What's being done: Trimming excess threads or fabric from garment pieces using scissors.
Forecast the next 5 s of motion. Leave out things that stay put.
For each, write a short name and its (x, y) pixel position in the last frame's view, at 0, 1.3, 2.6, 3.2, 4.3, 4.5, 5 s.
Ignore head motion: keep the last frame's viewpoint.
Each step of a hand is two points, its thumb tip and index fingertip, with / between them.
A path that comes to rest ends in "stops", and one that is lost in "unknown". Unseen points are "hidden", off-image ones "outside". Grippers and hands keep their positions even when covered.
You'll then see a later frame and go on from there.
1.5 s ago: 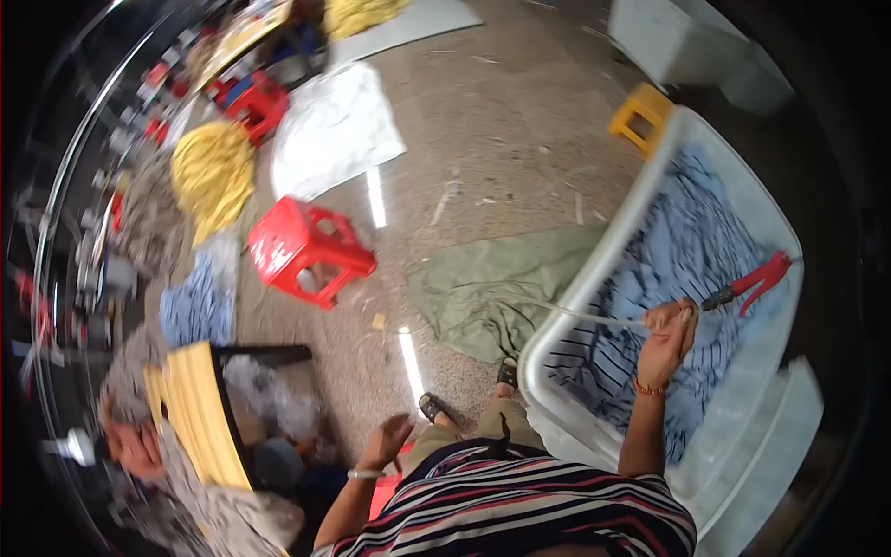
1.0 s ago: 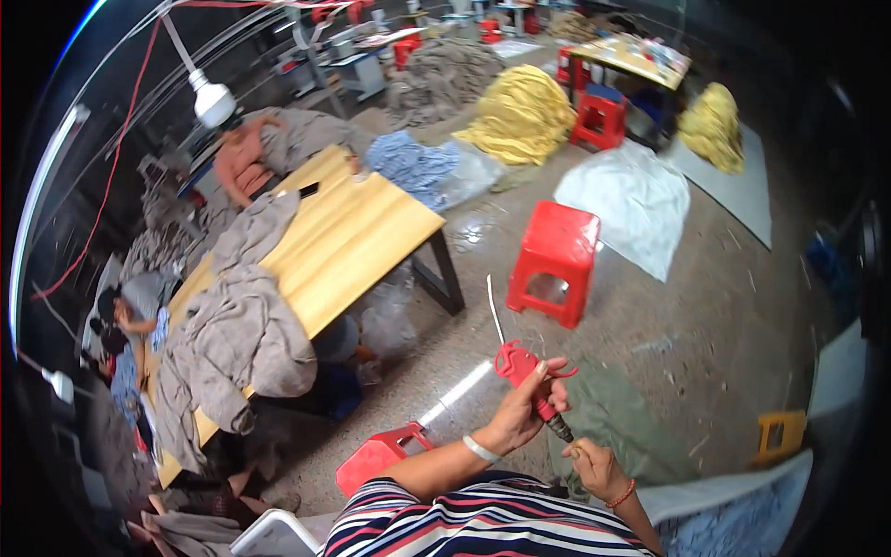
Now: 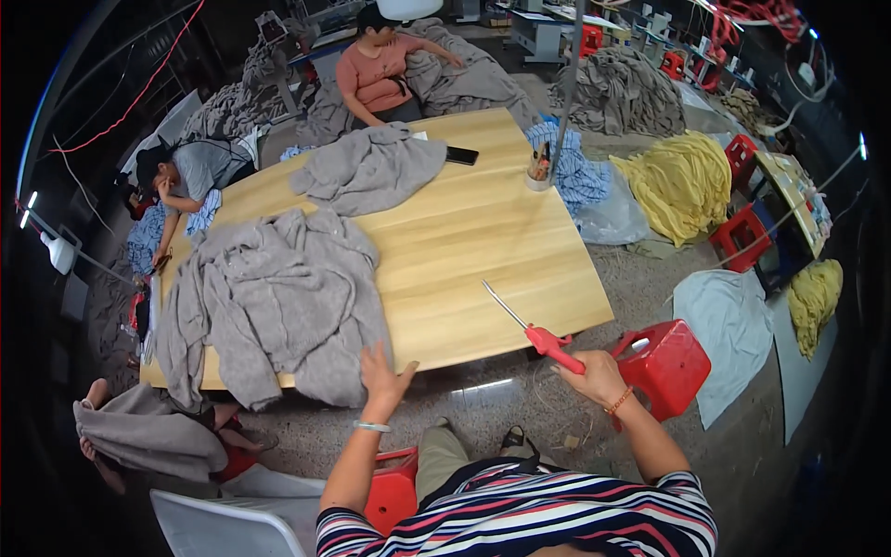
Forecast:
red air blow gun with metal nozzle: (551, 345) (399, 184) (479, 290) (501, 310) (421, 318) (434, 337) (447, 340)
gray knit cardigan: (369, 168) (340, 135) (410, 215) (424, 225) (431, 249) stops
left hand: (412, 367)/(376, 340) (347, 290)/(325, 267) (373, 289)/(376, 264) (383, 301)/(393, 278) (390, 333)/(400, 306) (394, 324)/(401, 299) (427, 329)/(442, 311)
right hand: (558, 371)/(572, 372) (401, 201)/(407, 200) (473, 314)/(479, 311) (511, 322)/(516, 315) (426, 329)/(435, 325) (442, 353)/(447, 343) (454, 354)/(460, 347)

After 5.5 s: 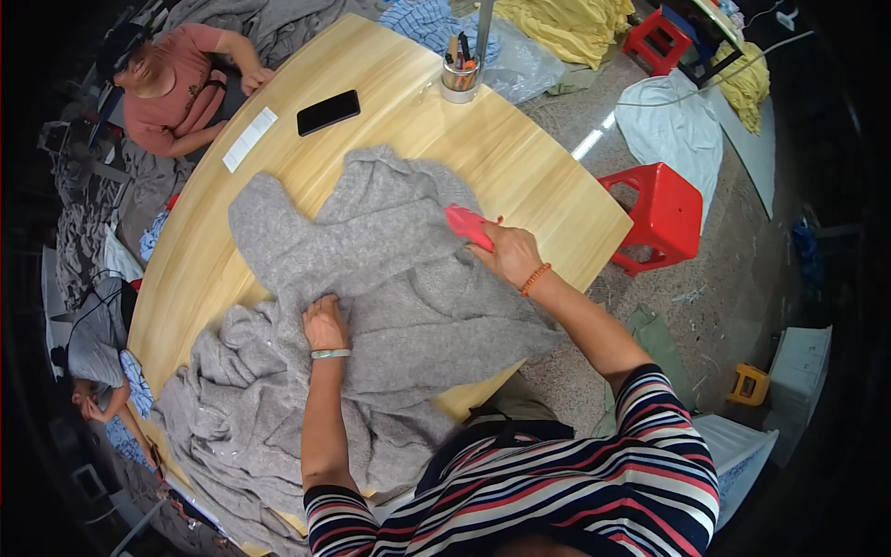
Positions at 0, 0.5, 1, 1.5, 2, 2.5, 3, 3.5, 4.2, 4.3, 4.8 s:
red air blow gun with metal nozzle: (469, 227) (552, 194) (551, 281) (641, 252) (603, 290) (488, 307) (499, 308) (498, 303) (528, 312) (538, 314) (504, 311)
gray knit cardigan: (397, 272) (411, 265) (429, 291) (430, 289) (442, 278) (442, 276) (443, 273) (448, 272) (443, 271) (442, 273) (358, 202)
left hand: (341, 307)/(331, 296) (330, 305)/(331, 294) (330, 337)/(329, 321) (269, 323)/(277, 309) (348, 279)/(344, 263) (394, 294)/(379, 268) (428, 295)/(418, 265) (429, 300)/(431, 270) (434, 292)/(434, 261) (423, 280)/(425, 247) (258, 353)/(232, 346)
right hand: (480, 248)/(489, 236) (549, 219)/(548, 204) (562, 300)/(566, 282) (631, 275)/(637, 271) (622, 300)/(625, 285) (508, 316)/(510, 305) (521, 320)/(522, 307) (516, 314)/(524, 304) (546, 323)/(545, 308) (552, 325)/(550, 311) (510, 320)/(511, 307)

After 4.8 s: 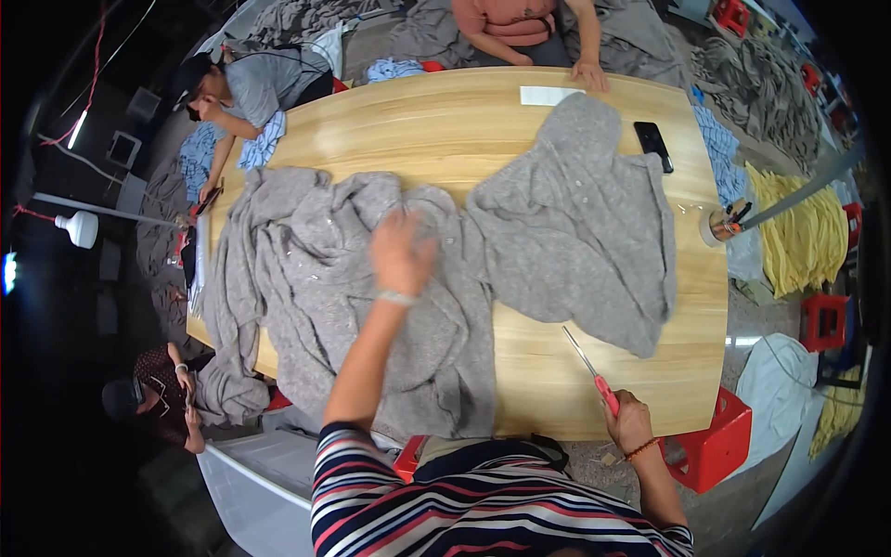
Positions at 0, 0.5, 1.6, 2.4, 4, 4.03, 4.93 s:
red air blow gun with metal nozzle: (607, 395) (408, 250) (622, 412) (591, 324) (524, 420) (525, 413) (553, 342)
gray knit cardigan: (397, 320) (377, 314) (534, 370) (526, 356) (518, 354) (517, 353) (582, 337)
left hand: (427, 243)/(415, 216) (309, 252)/(295, 256) (550, 267)/(557, 264) (548, 260)/(547, 265) (463, 379)/(481, 367) (463, 375)/(478, 364) (561, 223)/(563, 210)
right hand: (605, 404)/(612, 397) (404, 291)/(419, 264) (623, 432)/(635, 425) (593, 344)/(601, 341) (523, 424)/(538, 427) (519, 420)/(533, 424) (534, 362)/(539, 342)

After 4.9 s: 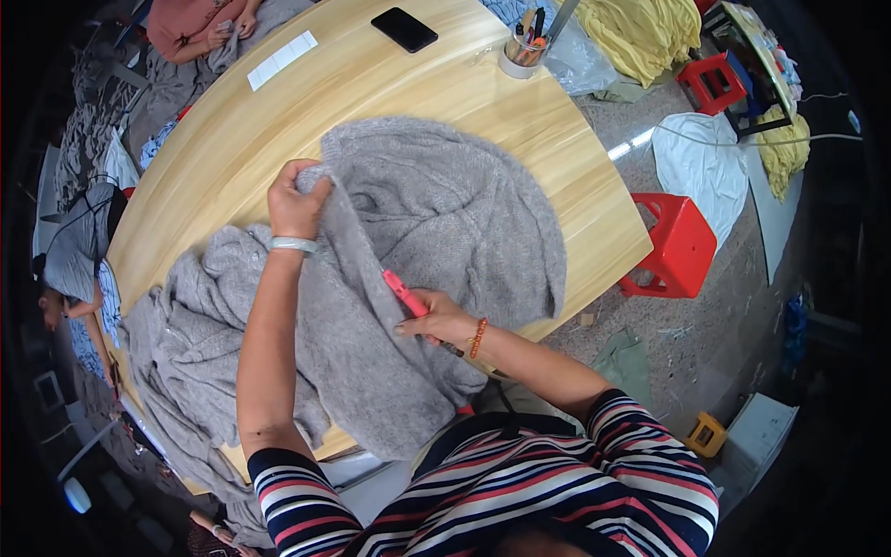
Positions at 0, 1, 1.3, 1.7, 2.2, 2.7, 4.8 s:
red air blow gun with metal nozzle: (405, 294) (514, 268) (487, 260) (525, 292) (534, 318) (522, 324) (403, 323)
gray knit cardigan: (425, 272) (427, 258) (427, 258) (427, 258) (421, 265) (425, 261) (182, 189)
left hand: (326, 179)/(319, 165) (444, 258)/(436, 227) unknown
right hand: (397, 329)/(396, 301) (532, 279)/(528, 268) (508, 273)/(510, 266) (536, 308)/(542, 299) (548, 330)/(553, 321) (536, 333)/(544, 323) (397, 334)/(388, 318)

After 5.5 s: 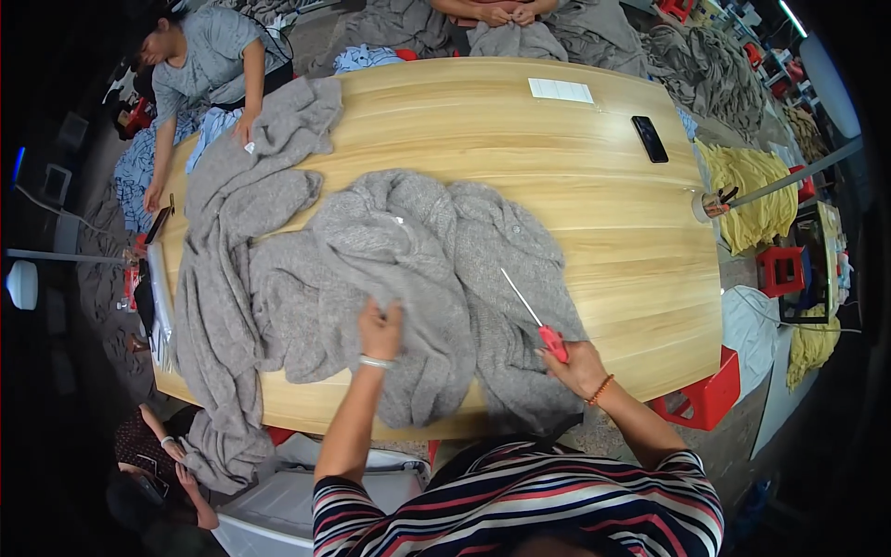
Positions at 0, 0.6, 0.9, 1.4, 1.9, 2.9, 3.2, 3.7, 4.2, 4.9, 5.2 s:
red air blow gun with metal nozzle: (553, 343) (618, 343) (582, 365) (646, 352) (654, 368) (651, 370) (642, 343) (655, 382) (656, 372) (645, 373) (610, 367)
gray knit cardigan: (425, 292) (496, 314) (502, 318) (540, 343) (562, 342) (539, 322) (534, 322) (522, 323) (519, 319) (562, 312) (535, 306)
left hand: (408, 307)/(399, 313) (568, 395)/(569, 378) (499, 341)/(519, 317) (582, 251)/(578, 245) (599, 277)/(599, 270) (609, 317)/(615, 272) (602, 319)/(614, 273) (605, 323)/(617, 281) (610, 321)/(622, 282) (600, 298)/(601, 271) (488, 259)/(479, 230)
right hand: (545, 355)/(557, 357) (603, 364)/(609, 356) (575, 386)/(587, 366) (633, 370)/(636, 369) (640, 379)/(642, 381) (652, 379)/(658, 371) (644, 359)/(650, 358) (656, 391)/(660, 391) (658, 382)/(662, 382) (640, 384)/(641, 385) (612, 382)/(615, 384)

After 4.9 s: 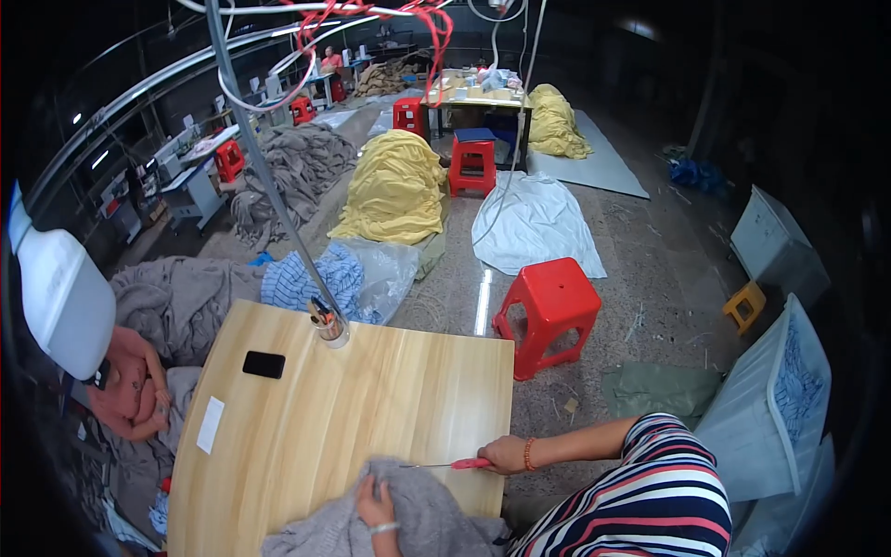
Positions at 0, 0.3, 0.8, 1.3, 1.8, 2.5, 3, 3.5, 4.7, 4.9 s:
red air blow gun with metal nozzle: (471, 464) (450, 505) (467, 554) (437, 540) (433, 519) (348, 421) (416, 484) (428, 400) (379, 522) (383, 524)
gray knit cardigan: (397, 518) (387, 536) outside outside outside (355, 539) (369, 521) (381, 516) (370, 525) (373, 527)
left hand: (385, 491)/(362, 480) outside outside outside/(194, 541) (345, 505)/(305, 511) (233, 542)/(210, 544) (258, 553)/(244, 545) (311, 552)/(300, 554) (339, 534)/(341, 540) (327, 534)/(333, 536)
right hand: (479, 475)/(485, 465) (465, 507)/(473, 496) outside/(467, 555) outside/(422, 554) (438, 541)/(413, 528) (366, 454)/(348, 431) (445, 496)/(419, 484) (443, 408)/(442, 391) (393, 522)/(387, 512) (399, 529)/(394, 518)

